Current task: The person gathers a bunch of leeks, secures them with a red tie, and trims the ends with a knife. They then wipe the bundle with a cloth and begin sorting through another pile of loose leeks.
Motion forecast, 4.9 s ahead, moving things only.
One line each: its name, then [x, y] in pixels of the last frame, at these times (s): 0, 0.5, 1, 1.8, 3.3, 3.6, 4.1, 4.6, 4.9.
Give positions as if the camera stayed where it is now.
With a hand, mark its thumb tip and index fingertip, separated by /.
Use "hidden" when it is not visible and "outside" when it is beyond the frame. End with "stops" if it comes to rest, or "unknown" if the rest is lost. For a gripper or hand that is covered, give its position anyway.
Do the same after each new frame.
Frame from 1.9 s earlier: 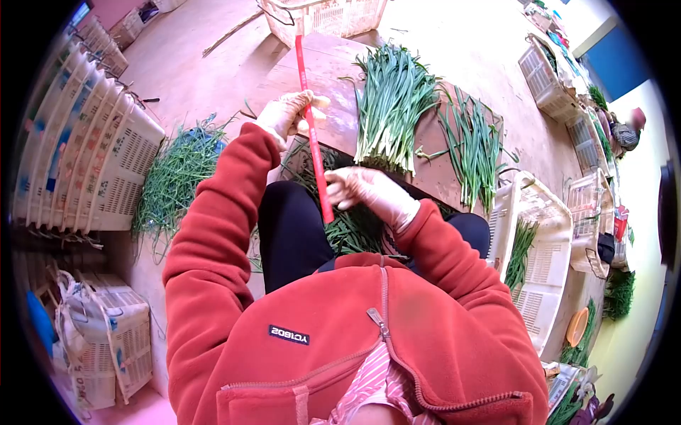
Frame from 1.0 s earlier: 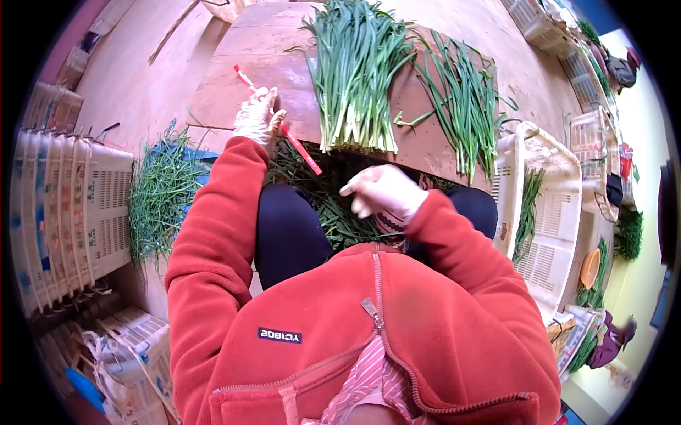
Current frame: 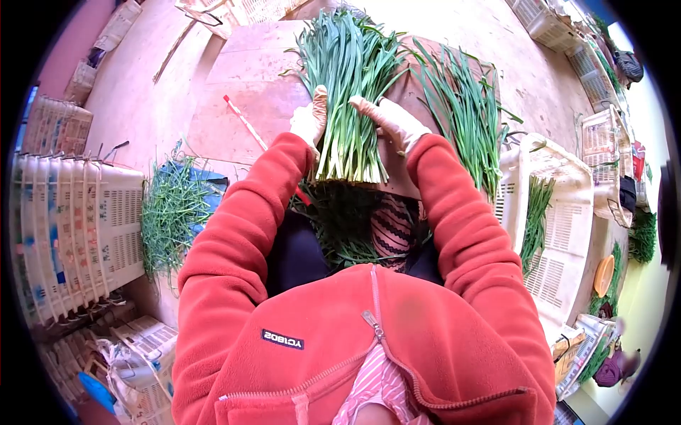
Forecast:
large bunch of leeks: [349, 96] [373, 129] [374, 169] [316, 55] [284, 106] [278, 103] [288, 104] stops
left hand: [317, 88]/[321, 110] [360, 127]/[377, 147] [369, 187]/[386, 194] [312, 120]/[317, 82] [273, 100]/[271, 101] [250, 118]/[260, 97] [263, 145]/[254, 87] stops
right hand: [353, 101]/[356, 100] [369, 145]/[366, 137] [373, 202]/[369, 186] [309, 126]/[306, 88] [258, 115]/[261, 124] [257, 116]/[260, 126] [268, 123]/[270, 131] [306, 177]/[275, 153] [312, 186]/[289, 145]

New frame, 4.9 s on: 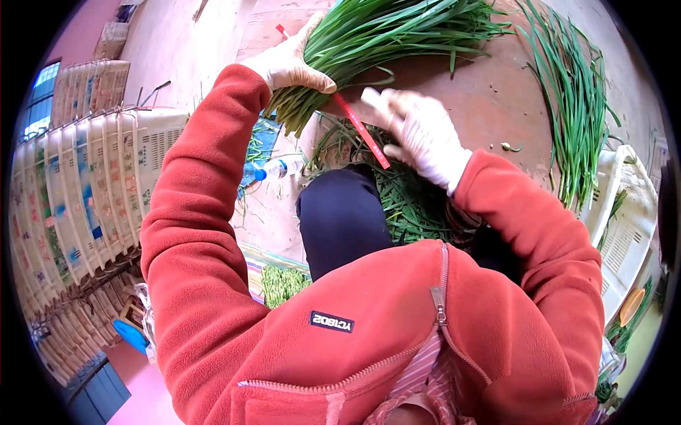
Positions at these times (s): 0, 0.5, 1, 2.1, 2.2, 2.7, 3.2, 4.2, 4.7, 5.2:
red tie strip: [338, 98] [350, 115] [387, 130] [316, 110] [321, 106] [330, 101] [334, 93] [331, 101] [333, 63] [440, 68]
large bunch of leeks: [367, 37] [372, 39] [398, 55] [387, 51] [391, 46] [368, 65] [363, 60] [371, 57] [341, 33] [331, 19]
left hand: [334, 89]/[322, 16] [329, 87]/[328, 22] [364, 130]/[346, 50] [359, 143]/[356, 93] [361, 137]/[357, 84] [312, 95]/[322, 87] [301, 73]/[300, 77] [313, 84]/[318, 79] [315, 65]/[320, 64] [422, 57]/[430, 53]
right hand: [394, 147]/[369, 94] [360, 113]/[335, 100] [391, 136]/[387, 130] [333, 102]/[324, 95] [329, 101]/[323, 89] [333, 94]/[332, 87] [329, 96]/[333, 88] [333, 95]/[339, 85] [334, 93]/[362, 63] [465, 73]/[443, 27]

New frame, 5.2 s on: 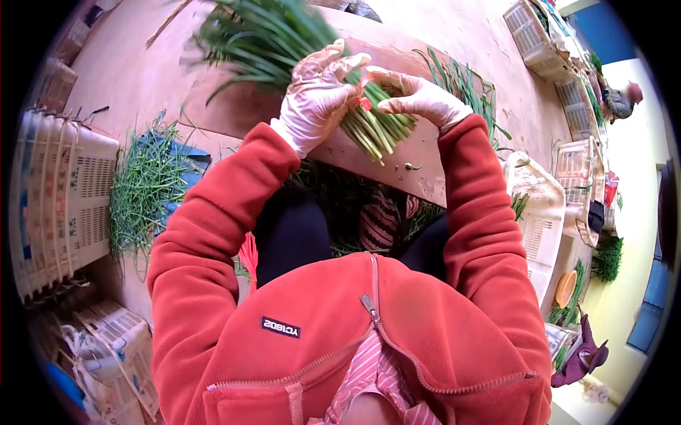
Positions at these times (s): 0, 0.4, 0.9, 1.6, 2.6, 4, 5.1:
red tie strip: [365, 101] [353, 106] [341, 111] [343, 105] [352, 88] [345, 99] [343, 105]
large bunch of leeks: [298, 64] [290, 81] [304, 83] [305, 83] [308, 72] [307, 78] [300, 77]
left hand: [353, 95]/[360, 92] [350, 100]/[350, 99] [357, 93]/[359, 92] [357, 89]/[357, 89] [371, 70]/[364, 71] [363, 78]/[360, 78] [358, 80]/[354, 78]
right hand: [380, 106]/[367, 77] [335, 132]/[369, 82] [362, 97]/[364, 71] [366, 100]/[383, 77] [356, 104]/[349, 113] [406, 115]/[404, 119] [366, 75]/[364, 75]

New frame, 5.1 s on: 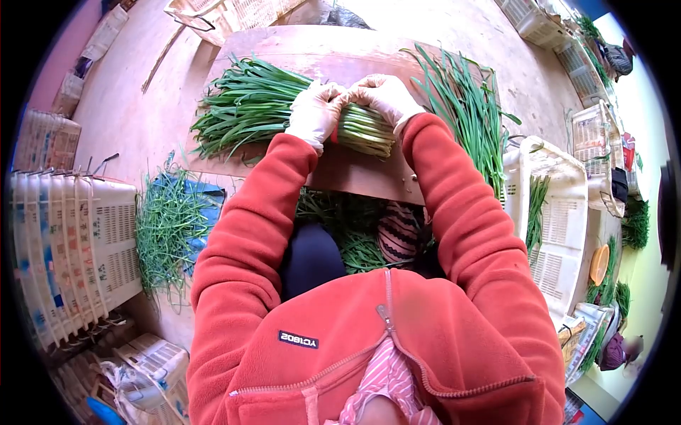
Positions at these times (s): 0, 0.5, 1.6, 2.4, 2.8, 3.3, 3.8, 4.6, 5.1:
red tie strip: [335, 127] [336, 124] [333, 108] [334, 117] [339, 108] [337, 114] stops
large bunch of leeks: [285, 108] [288, 113] [305, 109] [280, 107] [278, 107] stops
left hand: [345, 98]/[341, 96] [346, 97]/[345, 93] [335, 96]/[336, 98] [339, 97]/[338, 95] [335, 97]/[335, 94] [334, 107]/[337, 98] [332, 102]/[333, 98] [345, 109]/[338, 92] [334, 118]/[342, 114]
right hand: [351, 91]/[350, 91] [347, 83]/[348, 85] [416, 75]/[401, 77] [338, 90]/[340, 90] [342, 85]/[347, 81] [341, 87]/[347, 83] [346, 90]/[353, 88] [353, 99]/[359, 96] [346, 98]/[344, 100]

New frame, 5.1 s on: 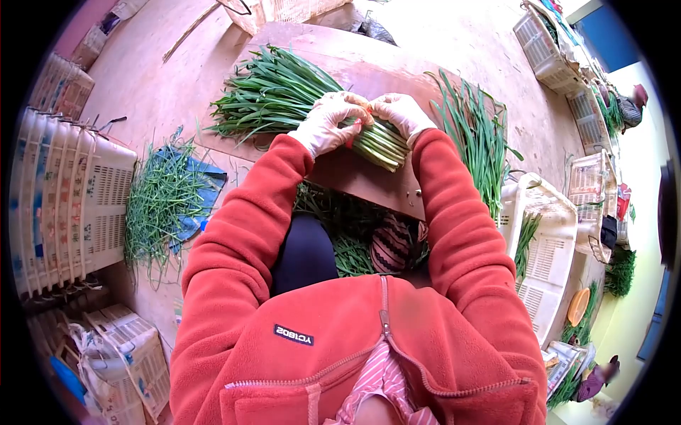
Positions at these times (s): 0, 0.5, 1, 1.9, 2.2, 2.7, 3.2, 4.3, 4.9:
large bunch of leeks: [303, 103] [295, 100] [300, 104] [303, 104] [299, 105] [300, 104] [298, 105] [298, 106] [283, 104]
left hand: [359, 123]/[367, 120] [363, 110]/[364, 104] [360, 121]/[346, 122] [366, 120]/[346, 123] [349, 104]/[349, 101] [370, 124]/[346, 120] [354, 102]/[358, 101] [346, 117]/[346, 113] [347, 127]/[341, 111]
right hand: [370, 106]/[368, 108] [351, 129]/[354, 128] [367, 98]/[367, 98] [373, 107]/[363, 103] [371, 116]/[372, 116] [365, 107]/[359, 101] [367, 119]/[373, 118] [359, 103]/[361, 102] [273, 80]/[274, 76]

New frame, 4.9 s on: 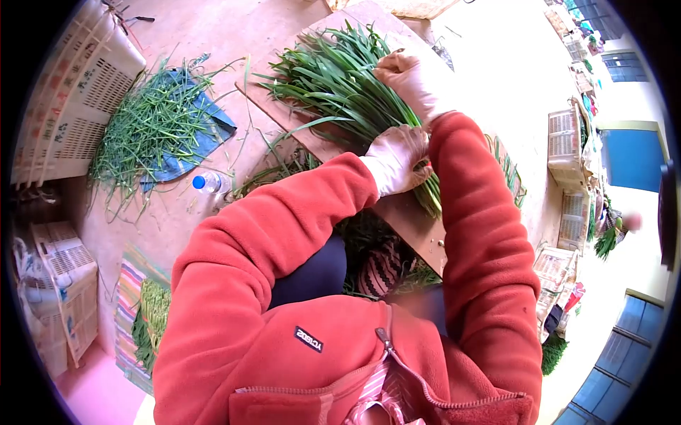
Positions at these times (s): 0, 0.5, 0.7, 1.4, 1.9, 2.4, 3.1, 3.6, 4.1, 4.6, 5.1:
red tie strip: [428, 166] [428, 170] [427, 169] [426, 170] [424, 166] [425, 182] stops
thin green leek stalk: hidden [453, 121] [480, 144] [476, 145] [500, 152] hidden hidden hidden hidden hidden hidden
left hand: [428, 165]/[427, 145] [429, 149]/[432, 129] [431, 153]/[436, 142] [436, 156]/[429, 148] [428, 156]/[424, 151] [302, 148]/[311, 147] [310, 188]/[307, 200] [415, 178]/[395, 186] [405, 189]/[391, 190] [170, 120]/[180, 117] [375, 150]/[376, 143]
right hand: [373, 71]/[374, 67] [486, 104]/[481, 94] [514, 144]/[508, 136] [439, 154]/[443, 137] [481, 149]/[471, 144] [359, 177]/[360, 166] [350, 142]/[355, 140] [427, 157]/[422, 147] [483, 206]/[487, 184] [392, 112]/[391, 97] [361, 75]/[344, 66]

